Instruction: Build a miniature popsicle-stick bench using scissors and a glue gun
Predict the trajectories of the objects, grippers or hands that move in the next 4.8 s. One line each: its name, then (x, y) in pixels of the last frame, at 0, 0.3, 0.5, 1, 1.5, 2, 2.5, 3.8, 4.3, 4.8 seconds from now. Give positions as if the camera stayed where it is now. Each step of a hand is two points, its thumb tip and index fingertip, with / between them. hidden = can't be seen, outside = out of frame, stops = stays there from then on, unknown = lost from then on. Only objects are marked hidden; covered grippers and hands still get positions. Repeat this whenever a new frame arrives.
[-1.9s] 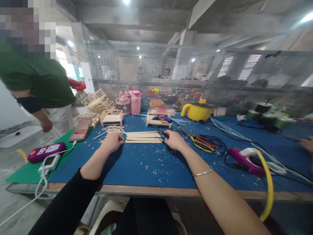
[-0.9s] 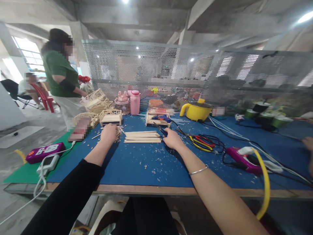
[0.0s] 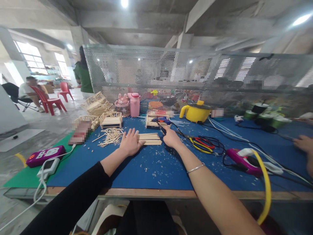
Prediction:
dark-handled scissors: (162, 129) (166, 129) (164, 128) (164, 130) (164, 131) (167, 128) (163, 133) (159, 137) stops
left hand: (144, 140)/(139, 131) (150, 139)/(145, 132) (149, 140)/(145, 132) (135, 130)/(133, 125) (123, 139)/(127, 130) (140, 140)/(135, 130) (147, 142)/(144, 133) (128, 138)/(132, 139) (129, 143)/(132, 145) (123, 142)/(124, 140)
right hand: (164, 137)/(161, 129) (167, 137)/(164, 128) (167, 137)/(163, 129) (167, 137)/(163, 130) (166, 138)/(163, 132) (169, 137)/(166, 132) (164, 139)/(161, 134) (160, 143)/(157, 138) (161, 142)/(159, 138) (159, 142)/(156, 136)

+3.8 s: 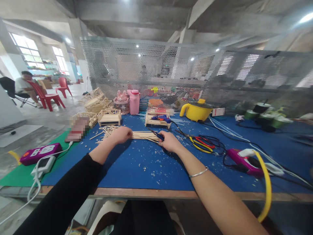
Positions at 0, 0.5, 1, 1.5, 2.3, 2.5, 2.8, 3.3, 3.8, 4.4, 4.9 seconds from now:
dark-handled scissors: (158, 136) (160, 135) (157, 135) (157, 133) (157, 134) (158, 134) (163, 132) (165, 129) (160, 137) (157, 136) (156, 136)
left hand: (127, 136)/(130, 137) (128, 142)/(131, 143) (122, 140)/(123, 138) (128, 140)/(128, 138) (123, 138)/(124, 134) (121, 136)/(123, 135) (128, 141)/(127, 136) (131, 138)/(129, 139) (119, 136)/(123, 133) (122, 140)/(127, 134) (124, 139)/(126, 133)
right hand: (160, 142)/(157, 137) (160, 141)/(158, 137) (158, 141)/(156, 134) (160, 139)/(157, 134) (158, 138)/(156, 134) (158, 137)/(156, 134) (162, 135)/(159, 132) (164, 135)/(162, 131) (163, 143)/(159, 140) (160, 142)/(155, 138) (159, 142)/(155, 137)

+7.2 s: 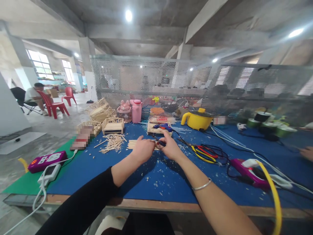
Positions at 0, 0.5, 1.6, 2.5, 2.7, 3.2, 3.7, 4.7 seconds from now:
dark-handled scissors: (160, 143) (157, 144) (158, 143) (156, 144) (156, 146) (163, 138) (166, 144) (163, 144)
bundle of long wooden sticks: (133, 144) (133, 144) (133, 144) (133, 144) (133, 144) (133, 144) (152, 146) (148, 146)
thin wooden stick: hidden hidden (153, 131) (150, 134) (149, 136) (150, 141) hidden hidden
left hand: (153, 145)/(154, 147) (151, 149)/(151, 152) (147, 137)/(146, 144) (150, 138)/(149, 143) (150, 137)/(149, 147) (149, 144)/(145, 148) (147, 144)/(146, 143) (146, 150)/(145, 151)
right hand: (158, 146)/(158, 130) (155, 148)/(154, 134) (158, 149)/(153, 143) (158, 150)/(151, 146) (159, 152)/(152, 148) (168, 145)/(164, 137) (172, 151)/(166, 146) (163, 150)/(162, 146)

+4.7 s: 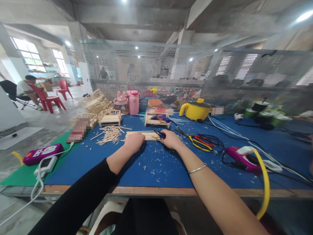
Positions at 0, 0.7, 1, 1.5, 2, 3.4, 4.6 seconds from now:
dark-handled scissors: (160, 134) (161, 132) (170, 122) (154, 129) (153, 130) (157, 129) (148, 133)
small bunch of wooden sticks: hidden hidden (133, 115) (134, 124) (130, 124) (135, 122) (135, 120)
left hand: (143, 140)/(142, 142) (145, 140)/(143, 142) (134, 120)/(137, 121) (137, 120)/(137, 121) (128, 117)/(132, 122) (141, 123)/(142, 124) (138, 120)/(141, 119)
right hand: (160, 140)/(159, 136) (160, 137)/(157, 133) (163, 126)/(163, 123) (146, 134)/(148, 132) (143, 140)/(146, 137) (147, 135)/(150, 133) (143, 141)/(143, 138)

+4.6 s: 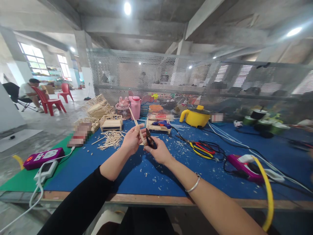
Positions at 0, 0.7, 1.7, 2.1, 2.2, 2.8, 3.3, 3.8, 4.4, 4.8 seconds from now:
dark-handled scissors: (150, 140) (147, 152) (157, 138) (156, 139) (156, 139) (154, 139) (156, 140) (154, 143) (163, 138) (163, 135)
small bunch of wooden sticks: (137, 127) (137, 132) (148, 127) (148, 130) (148, 130) (149, 132) (149, 131) (141, 131) (125, 126) hidden
left hand: (140, 126)/(143, 125) (138, 129)/(139, 129) (145, 131)/(147, 137) (145, 133)/(146, 139) (145, 134)/(147, 140) (147, 135)/(147, 142) (148, 133)/(149, 139) (148, 134)/(147, 135) (128, 132)/(127, 130) (139, 144)/(139, 145)
right hand: (145, 148)/(145, 145) (145, 153)/(139, 149) (153, 140)/(153, 139) (152, 142)/(151, 141) (152, 143)/(151, 141) (157, 146)/(152, 142) (156, 146)/(152, 142) (160, 150)/(154, 144) (165, 144)/(162, 138) (163, 142)/(162, 135)

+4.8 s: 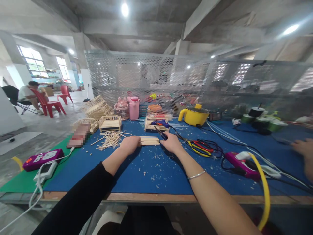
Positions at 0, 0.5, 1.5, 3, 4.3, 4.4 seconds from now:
dark-handled scissors: (162, 134) (164, 132) (153, 138) (150, 142) (150, 138) (149, 139)
left hand: (138, 144)/(138, 145) (138, 141)/(139, 143) (139, 128)/(138, 127) (138, 127)/(138, 127) (141, 126)/(139, 127) (140, 125)/(139, 126)
right hand: (161, 141)/(161, 134) (162, 137)/(162, 131) (143, 147)/(147, 140) (143, 147)/(143, 145) stops

